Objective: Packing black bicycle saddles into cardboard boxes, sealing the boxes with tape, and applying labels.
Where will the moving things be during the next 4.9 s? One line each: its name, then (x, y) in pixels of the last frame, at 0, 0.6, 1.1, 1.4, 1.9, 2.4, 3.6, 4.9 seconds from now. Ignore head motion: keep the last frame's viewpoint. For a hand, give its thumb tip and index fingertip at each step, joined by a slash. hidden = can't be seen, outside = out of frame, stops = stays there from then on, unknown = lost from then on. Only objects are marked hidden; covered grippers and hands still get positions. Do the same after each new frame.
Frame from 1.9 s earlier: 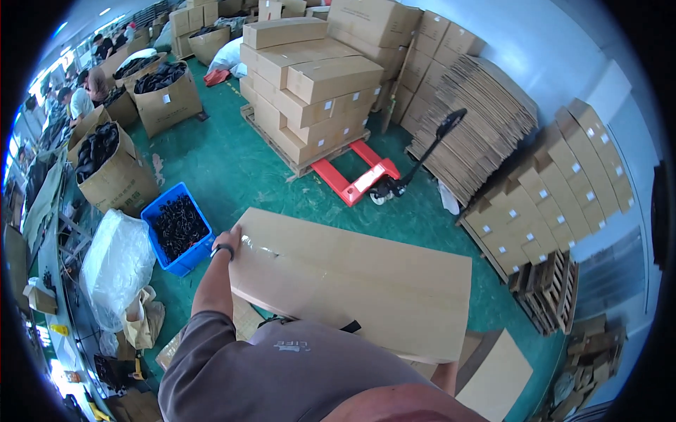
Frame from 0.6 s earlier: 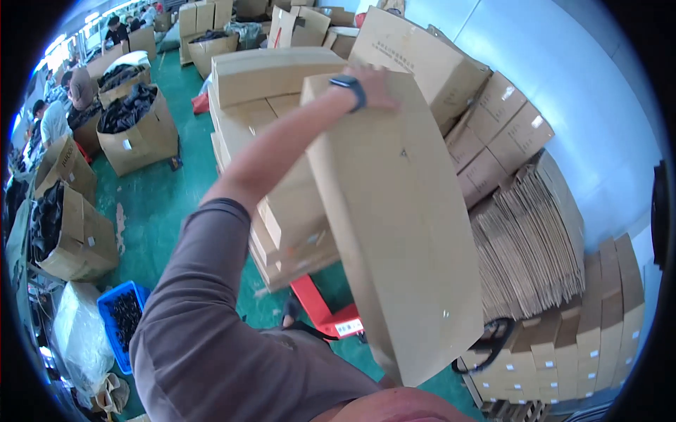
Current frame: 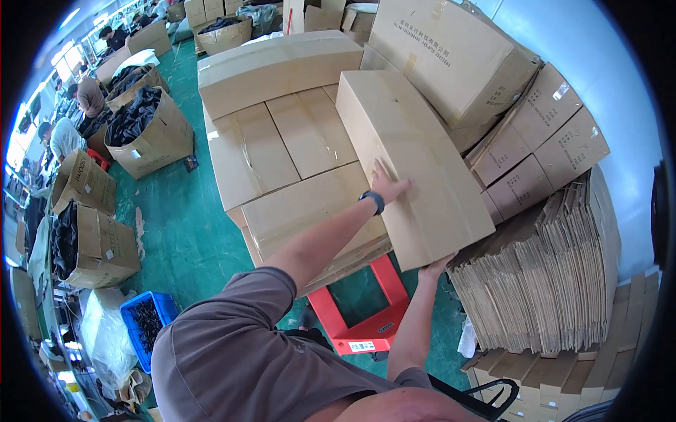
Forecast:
sealed long cardboard box: (414, 164) (392, 114) (424, 148) (406, 139) (350, 136) hidden hidden hidden
left hand: (412, 180)/(372, 159) (407, 143)/(374, 139) (338, 222)/(329, 198) (309, 254)/(298, 229) (281, 349)/(276, 335) outside unknown
right hand: (460, 251)/(449, 234) (450, 198)/(438, 186) (424, 209)/(432, 212) (401, 202)/(421, 210) (289, 285)/(291, 280) (219, 407)/(220, 402) outside outside

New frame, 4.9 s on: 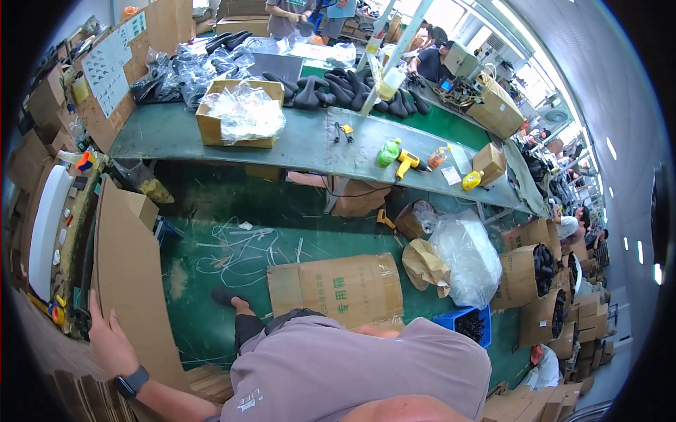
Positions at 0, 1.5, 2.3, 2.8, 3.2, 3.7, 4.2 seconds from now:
folding cardboard carton: (129, 290) (99, 204) (116, 247) (105, 233) (110, 239) (98, 240) (106, 247)
left hand: (109, 314)/(91, 291) (85, 170)/(81, 160) (98, 332)/(111, 343) (87, 328)/(80, 331) (83, 268)/(83, 280) (81, 262)/(67, 259) (77, 248)/(68, 254)
right hand: (360, 328)/(364, 327) (91, 147)/(79, 132) (88, 153)/(90, 157) (83, 136)/(90, 138) (100, 185)/(92, 173) (59, 192)/(52, 192) (71, 178)/(69, 178)

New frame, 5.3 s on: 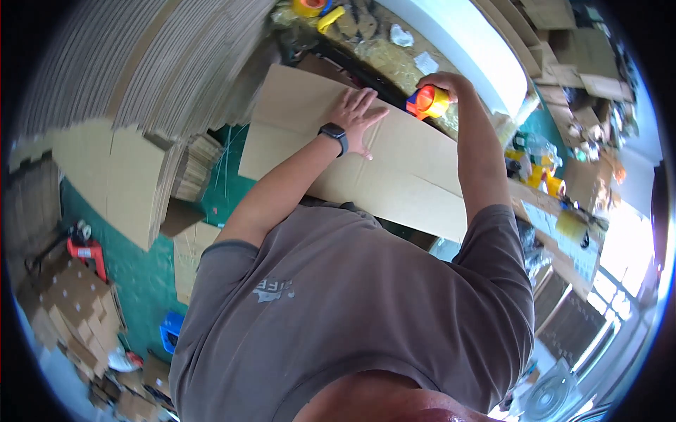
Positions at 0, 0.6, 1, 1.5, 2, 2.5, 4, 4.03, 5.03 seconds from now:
folding cardboard carton: (359, 153) (364, 166) (370, 154) (385, 140) (385, 140) (385, 140) (374, 163) (375, 163) (389, 162)
orange and blue tape dispenser: (428, 101) (377, 247) (371, 231) (471, 315) (462, 309) (352, 207) (474, 204) (480, 208) (515, 149)
left hand: (369, 154)/(391, 109) (371, 148)/(393, 106) (364, 145)/(384, 108) (451, 275)/(455, 248) (456, 288)/(468, 246) (281, 193)/(312, 146) (433, 156)/(416, 136) (440, 164)/(425, 144) (449, 158)/(436, 136)
right hand: (421, 86)/(425, 89) (367, 254)/(381, 244) (376, 225)/(379, 222) (452, 329)/(481, 324) (443, 331)/(466, 323) (365, 233)/(357, 208) (484, 218)/(480, 205) (488, 221)/(484, 208) (506, 162)/(513, 148)

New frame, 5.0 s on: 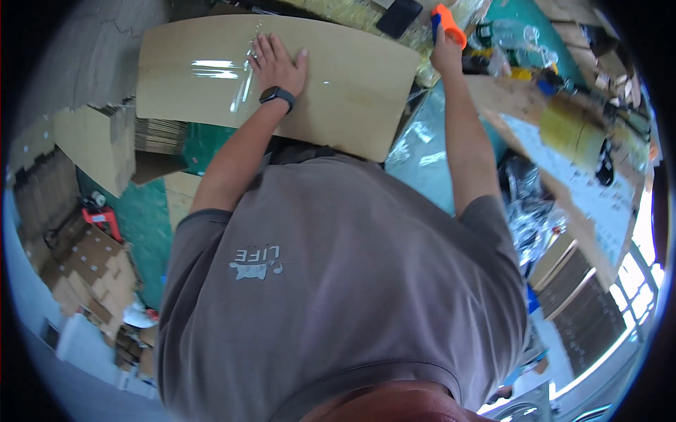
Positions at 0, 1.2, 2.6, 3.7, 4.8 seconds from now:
folding cardboard carton: (277, 84) (246, 81) (301, 63) stops
orange and blue tape dispenser: (447, 26) hidden (427, 22) stops
bagged black bicycle saddle: hidden hidden (410, 185) (399, 160) (230, 37)
bagged black bicycle saddle: hidden hidden hidden (444, 205) (242, 73)
left hand: (304, 51)/(271, 34) (91, 85)/(110, 77) (390, 201)/(385, 180) (384, 192)/(399, 164) (245, 65)/(243, 42)
right hand: (438, 44)/(440, 24) (405, 210)/(402, 194) (416, 209)/(438, 217) (420, 220)/(418, 210) (301, 117)/(303, 104)

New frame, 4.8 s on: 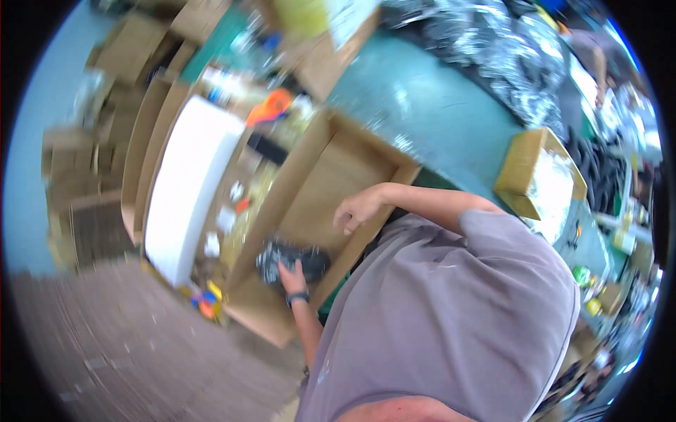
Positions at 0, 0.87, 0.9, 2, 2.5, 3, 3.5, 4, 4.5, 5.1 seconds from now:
bagged black bicycle saddle: (275, 264) hidden hidden (281, 278) stops
bagged black bicycle saddle: (306, 263) (291, 258) stops
bagged black bicycle saddle: hidden (434, 78) (428, 93) (360, 167) (312, 230) (301, 239) hidden hidden hidden (302, 241)
bagged black bicycle saddle: hidden hidden hidden (460, 121) (340, 199) (317, 223) stops
bagged black bicycle saddle: hidden hidden hidden hidden hidden hidden (454, 27) (452, 66) (462, 161) (446, 139)
bagged black bicycle saddle: hidden hidden hidden hidden hidden hidden hidden (517, 43) (515, 37) (473, 58)
left hand: (299, 260)/(279, 257) (458, 107)/(443, 90) (458, 107)/(441, 89) (378, 202)/(357, 192) (319, 238)/(314, 250) (315, 262)/(298, 261) (430, 156)/(420, 138) (440, 94)/(413, 78) (452, 179)/(439, 152) (456, 188)/(424, 149)
right hand: (347, 232)/(338, 226) (453, 92)/(465, 88) (449, 108)/(460, 102) (465, 138)/(466, 139) (353, 171)/(345, 168) (350, 237)/(346, 233) (454, 30)/(464, 8) (456, 102)/(466, 84) (535, 43)/(529, 23) (449, 142)/(463, 129)

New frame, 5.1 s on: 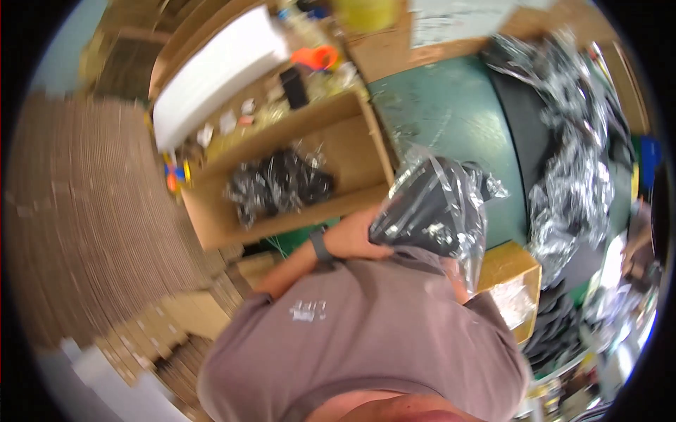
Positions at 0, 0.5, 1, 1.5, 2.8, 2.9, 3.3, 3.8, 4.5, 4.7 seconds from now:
bagged black bicycle saddle: (428, 209) (334, 159) (308, 166) (319, 164) stops
bagged black bicycle saddle: (534, 163) (419, 144) (336, 152) (336, 158) stops
bagged black bicycle saddle: (512, 58) (512, 58) (512, 58) (512, 58) (468, 206) (451, 195) (337, 158) (367, 143) (364, 155) (364, 155)
bagged black bicycle saddle: hidden hidden hidden (562, 65) (512, 61) (511, 61) (461, 189) (443, 204) (443, 207) (441, 201)
left hand: (390, 255)/(400, 201) (344, 173)/(325, 168) (303, 170)/(297, 161) (315, 176)/(308, 161) (436, 228)/(446, 182) (418, 228)/(427, 171) (330, 183)/(331, 166) (378, 153)/(354, 149) (250, 66)/(248, 68) (241, 63)/(243, 63)
right hand: (453, 204)/(476, 205) (426, 199)/(441, 173) (341, 163)/(344, 158) (492, 79)/(511, 63) (527, 78)/(530, 66) (519, 82)/(526, 68) (449, 214)/(469, 212) (431, 226)/(459, 219) (432, 220)/(445, 223) (428, 214)/(443, 210)

